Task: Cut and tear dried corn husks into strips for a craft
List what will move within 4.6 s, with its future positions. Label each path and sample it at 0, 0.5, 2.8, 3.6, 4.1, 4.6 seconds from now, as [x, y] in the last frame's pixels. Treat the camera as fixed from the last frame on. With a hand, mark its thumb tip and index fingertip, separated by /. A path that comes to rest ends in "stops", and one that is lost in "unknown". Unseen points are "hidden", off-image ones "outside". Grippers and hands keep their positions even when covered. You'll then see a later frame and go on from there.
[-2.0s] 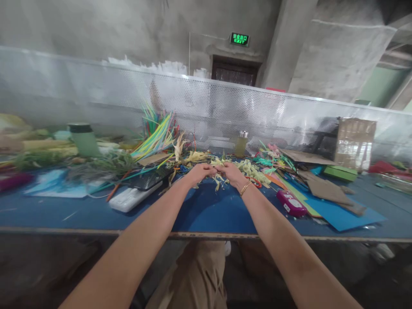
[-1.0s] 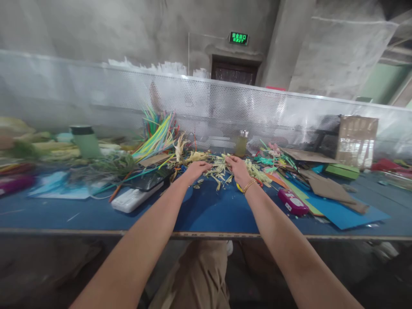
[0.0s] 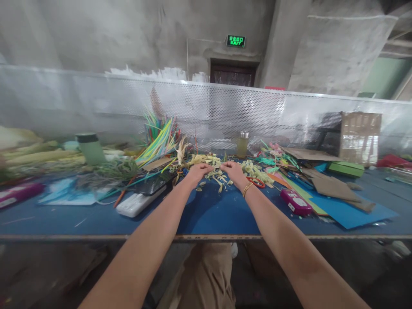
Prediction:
bunch of corn husk flowers: [215, 165] [214, 165] [213, 167] [210, 166] [207, 164] [205, 162]
left hand: [215, 168]/[212, 170] [216, 169]/[213, 170] [216, 171]/[210, 172] [213, 165]/[208, 169] [210, 164]/[208, 168] [208, 163]/[205, 165]
right hand: [220, 166]/[221, 169] [217, 169]/[217, 171] [215, 168]/[217, 167] [232, 151]/[231, 152] unknown

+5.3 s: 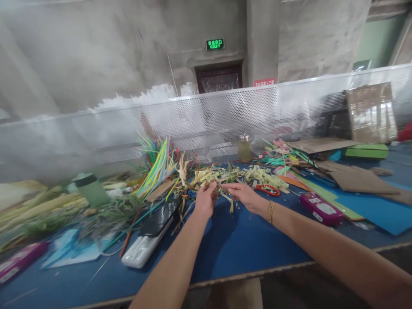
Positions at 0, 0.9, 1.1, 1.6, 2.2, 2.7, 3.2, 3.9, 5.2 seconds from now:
bunch of corn husk flowers: [210, 181] [224, 185] [223, 185] [223, 185] [221, 182] [205, 180] [199, 180] [206, 176] [209, 181]
left hand: [218, 183]/[213, 182] [235, 193]/[225, 196] [234, 193]/[224, 196] [234, 193]/[230, 192] [235, 192]/[232, 193] [213, 183]/[212, 183] [209, 184]/[210, 184] [218, 180]/[218, 179] [222, 184]/[218, 186]
right hand: [226, 191]/[221, 188] [229, 187]/[232, 190] [228, 187]/[231, 189] [229, 186]/[229, 187] [227, 188]/[225, 189] [223, 165]/[223, 167] [219, 171]/[218, 170] [226, 160]/[229, 154] [222, 187]/[224, 186]

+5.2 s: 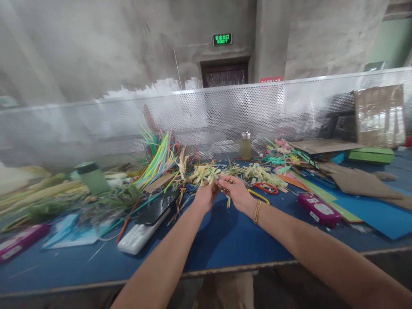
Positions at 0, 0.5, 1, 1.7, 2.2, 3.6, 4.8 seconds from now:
left hand: [219, 179]/[215, 181] [219, 178]/[216, 180] [222, 179]/[221, 180] [221, 180]/[220, 180] [214, 179]/[214, 178] [216, 180]/[213, 181] [209, 182]/[211, 182]
right hand: [219, 181]/[222, 181] [221, 183]/[221, 181] [223, 182]/[224, 180] [220, 186]/[220, 186] [213, 179]/[215, 182] [217, 182]/[216, 181] [206, 184]/[201, 181]

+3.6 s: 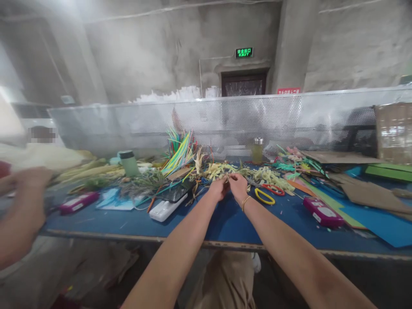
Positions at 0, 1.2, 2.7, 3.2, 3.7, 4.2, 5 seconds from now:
left hand: [227, 175]/[225, 176] [221, 176]/[223, 177] [211, 167]/[213, 166] [221, 170]/[222, 170] [224, 170]/[225, 171] [220, 172]/[220, 171] [223, 172]/[224, 172]
right hand: [228, 177]/[227, 177] [219, 176]/[215, 174] [230, 171]/[231, 171] [226, 173]/[228, 173] [224, 175]/[226, 177] [232, 175]/[233, 177] [228, 174]/[230, 175]

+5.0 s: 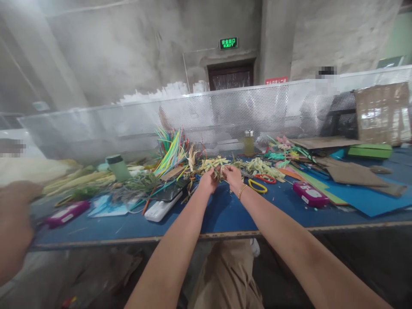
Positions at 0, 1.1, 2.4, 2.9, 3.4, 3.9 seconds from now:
left hand: [216, 167]/[217, 167] [216, 167]/[216, 167] [227, 174]/[223, 173] [226, 173]/[222, 174] [226, 177]/[223, 177] [219, 166]/[218, 167]

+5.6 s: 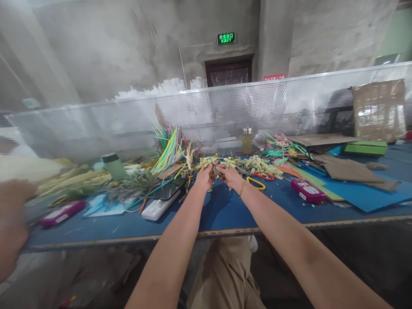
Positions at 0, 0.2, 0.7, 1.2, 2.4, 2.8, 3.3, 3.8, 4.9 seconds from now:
bunch of corn husk flowers: [211, 164] [210, 164] [206, 165] [208, 164] [213, 162] [212, 163] [211, 162] [219, 155] [232, 141]
right hand: [215, 168]/[218, 167] [215, 168]/[218, 169] [221, 169]/[224, 170] [222, 168]/[222, 169] [218, 167]/[221, 169] [213, 170]/[216, 172] [209, 172]/[213, 177] [217, 163]/[218, 167] [228, 145]/[229, 149]

